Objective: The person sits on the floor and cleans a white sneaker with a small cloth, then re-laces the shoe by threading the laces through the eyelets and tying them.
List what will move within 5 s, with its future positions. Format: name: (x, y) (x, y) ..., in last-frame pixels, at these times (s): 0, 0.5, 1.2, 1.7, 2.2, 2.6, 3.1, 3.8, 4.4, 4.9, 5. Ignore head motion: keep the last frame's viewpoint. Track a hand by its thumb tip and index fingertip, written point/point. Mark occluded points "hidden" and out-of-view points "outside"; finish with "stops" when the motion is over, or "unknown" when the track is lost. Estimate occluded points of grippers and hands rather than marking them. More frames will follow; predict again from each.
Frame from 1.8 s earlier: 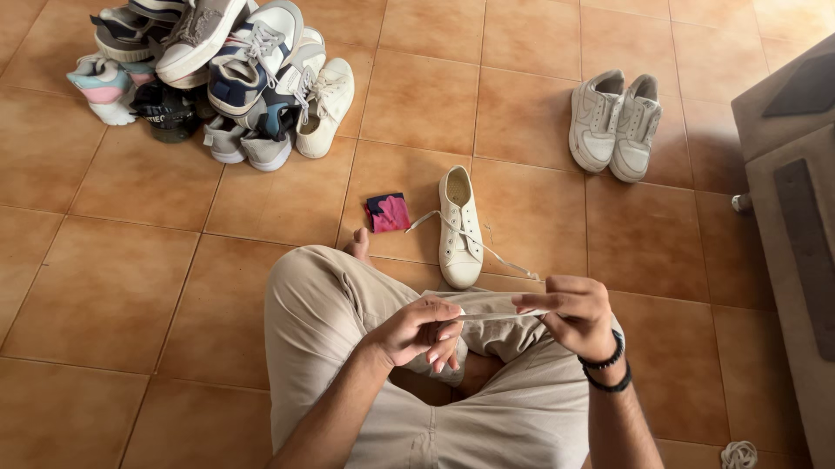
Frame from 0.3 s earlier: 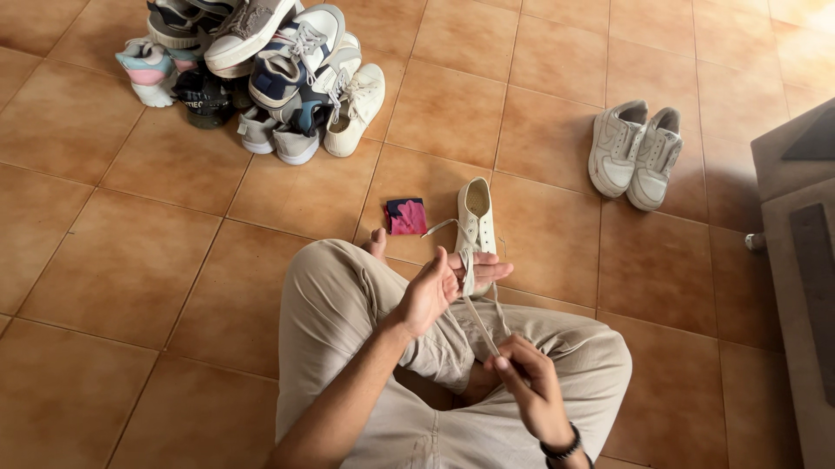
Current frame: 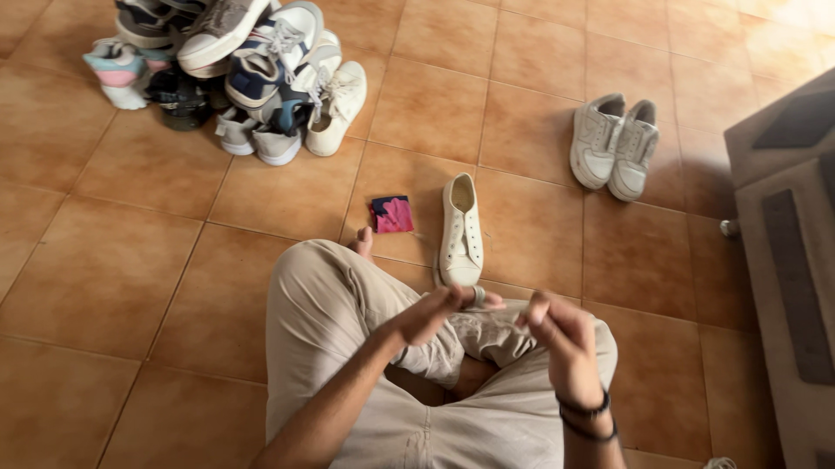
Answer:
white shoelace: (478, 297) (476, 320) (464, 302) (457, 275) (488, 327) (450, 290) (445, 268) (499, 346) (450, 296) (439, 261) (455, 269)
left hand: (458, 283)/(501, 303) (437, 292)/(508, 332) (410, 255)/(499, 287) (439, 273)/(486, 261) (474, 331)/(469, 342) (406, 259)/(477, 286) (403, 242)/(471, 247) (497, 353)/(505, 371) (436, 270)/(470, 293) (410, 233)/(466, 242) (438, 254)/(480, 256)
right hand: (534, 312)/(528, 329) (485, 285)/(485, 286) (484, 324)/(484, 319) (485, 367)/(479, 381) (526, 252)/(518, 264) (469, 323)/(460, 315) (468, 335)/(464, 341) (582, 250)/(569, 239) (459, 355)/(454, 347) (485, 376)/(482, 385) (505, 353)/(500, 361)

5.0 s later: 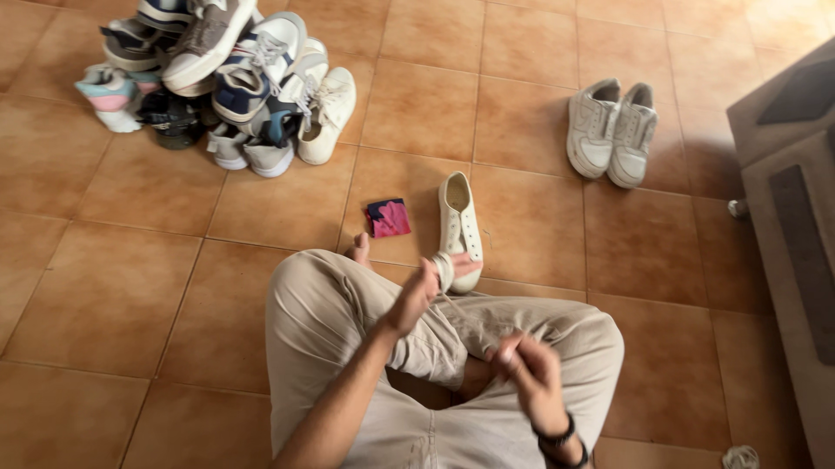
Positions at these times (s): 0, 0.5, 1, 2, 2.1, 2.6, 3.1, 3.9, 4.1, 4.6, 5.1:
white shoelace: (444, 271) (473, 314) (443, 281) (463, 301) (475, 330) (473, 326) (467, 333) (467, 328) (465, 339) (457, 333) (449, 314)
left hand: (423, 258)/(469, 255) (445, 310)/(509, 315) (398, 258)/(464, 254) (465, 319)/(483, 295) (474, 324)/(490, 334) (454, 314)/(459, 356) (448, 316)/(445, 361) (460, 318)/(460, 358) (463, 329)/(457, 369) (459, 316)/(449, 355) (449, 289)/(451, 333)
right hand: (501, 353)/(497, 361) (486, 283)/(485, 287) (468, 329)/(462, 320) (496, 327)/(493, 340) (511, 291)/(511, 308) (490, 318)/(484, 336) (475, 325)/(474, 319) (473, 341)/(473, 326) (472, 349)/(467, 335) (457, 345)/(455, 335) (456, 321)/(456, 308)

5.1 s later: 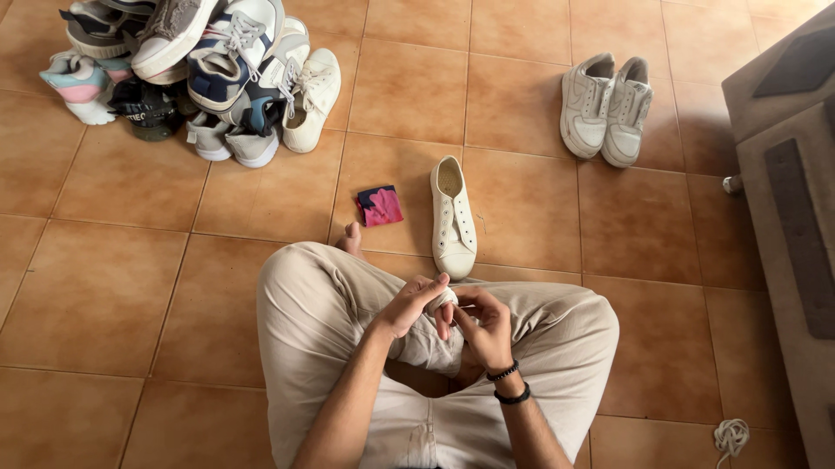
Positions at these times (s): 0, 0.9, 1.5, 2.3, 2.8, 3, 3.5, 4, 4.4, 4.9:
white shoelace: (442, 300) (458, 303) (459, 304) (464, 302) (467, 301) (467, 299) (463, 286) (476, 285) (513, 295) (617, 343)
left hand: (442, 275)/(445, 318) (464, 281)/(466, 315) (462, 275)/(462, 310) (462, 275)/(466, 307) (460, 277)/(464, 308) (462, 274)/(466, 303) (456, 261)/(456, 280) (469, 262)/(468, 276) (511, 278)/(506, 285) (608, 321)/(606, 322)
right hand: (450, 307)/(449, 293) (464, 303)/(466, 298) (461, 296)/(465, 292) (469, 289)/(471, 291) (471, 291)/(473, 295) (470, 288)/(471, 296) (466, 299)/(466, 290) (473, 304)/(500, 274) (510, 304)/(511, 290) (615, 348)/(622, 331)

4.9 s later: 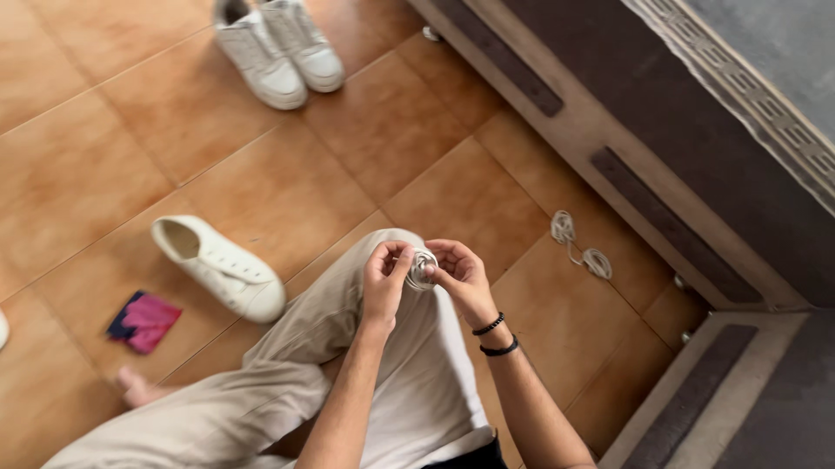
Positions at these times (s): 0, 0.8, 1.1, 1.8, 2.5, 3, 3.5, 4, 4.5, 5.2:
white shoelace: (420, 268) (541, 187) (545, 189) (551, 181) (551, 181) (551, 181) (551, 181) (540, 183) (566, 214) (566, 214)
white shoelace: (562, 227) (562, 227) (562, 227) (562, 227) (562, 227) (568, 206) (594, 224) (596, 231) (596, 231) hidden
white shoelace: (596, 263) (596, 263) (596, 263) (608, 258) (628, 267) (632, 274) (632, 274) (632, 274) (632, 274) hidden
left hand: (409, 248)/(411, 249) (491, 236)/(486, 228) (495, 237)/(490, 228) (496, 243)/(491, 233) (498, 244)/(496, 235) (502, 241)/(501, 234) (501, 246)/(500, 240) (499, 241)/(497, 234) (501, 227)/(502, 210) (258, 302)/(207, 293)
right hand: (427, 268)/(426, 246) (540, 187)/(546, 181) (559, 195)/(562, 182) (605, 267)/(610, 249) (621, 277)/(644, 253) (565, 207)/(570, 192) (580, 222)/(603, 199) (536, 191)/(540, 171) (553, 189)/(574, 169) (278, 296)/(267, 245)

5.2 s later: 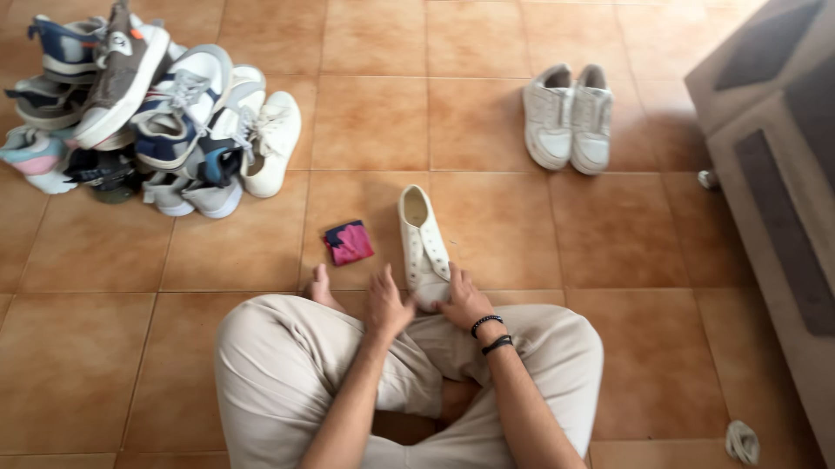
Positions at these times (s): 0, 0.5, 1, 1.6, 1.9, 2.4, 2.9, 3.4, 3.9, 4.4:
white canvas sneaker without laces: (424, 248) (455, 224) (476, 175) (422, 239) (319, 234) (346, 276) (383, 313) (390, 305) (386, 313) (388, 314)
pink and navy cloth: (348, 242) (348, 242) (348, 242) (348, 242) (348, 242) (370, 252) (473, 295) (362, 292) (388, 283) (400, 279)
left hand: (418, 295)/(394, 263) (468, 291)/(435, 236) (491, 235)/(455, 183) (419, 251)/(399, 237) (311, 291)/(280, 253) (322, 298)/(297, 271) (377, 337)/(366, 307) (374, 333)/(362, 312) (379, 329)/(368, 306) (383, 330)/(372, 310)
right hand: (435, 302)/(454, 258) (470, 259)/(484, 226) (485, 218)/(500, 195) (458, 255)/(454, 246) (409, 275)/(404, 243) (367, 282)/(366, 266) (463, 285)/(463, 280) (364, 304)/(373, 303) (391, 293)/(402, 293) (400, 267)/(404, 276)

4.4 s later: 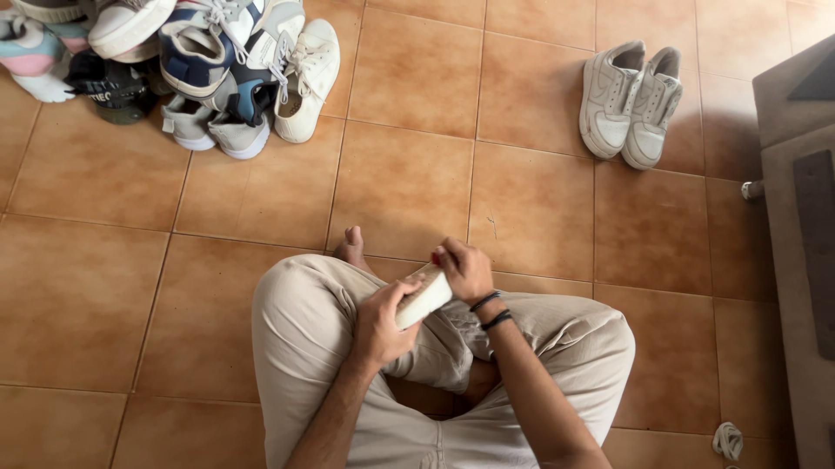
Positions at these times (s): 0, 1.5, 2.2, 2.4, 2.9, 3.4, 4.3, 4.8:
white canvas sneaker without laces: (429, 293) (440, 286) (445, 290) (439, 287) (442, 280) (438, 280) (454, 295) (461, 342)
pink and navy cloth: (437, 258) (462, 245) (464, 254) (460, 253) (464, 239) (462, 242) (465, 283) (470, 332)
left hand: (421, 309)/(415, 287) (432, 304)/(421, 275) (422, 304)/(422, 286) (417, 299)/(419, 281) (416, 297)/(418, 281) (409, 296)/(410, 277) (469, 319)/(443, 269) (463, 344)/(455, 297)
right hand: (440, 246)/(441, 255) (465, 241)/(470, 241) (465, 250)/(464, 247) (460, 253)/(458, 253) (466, 233)/(470, 241) (466, 236)/(469, 243) (479, 280)/(475, 284) (470, 341)/(477, 342)

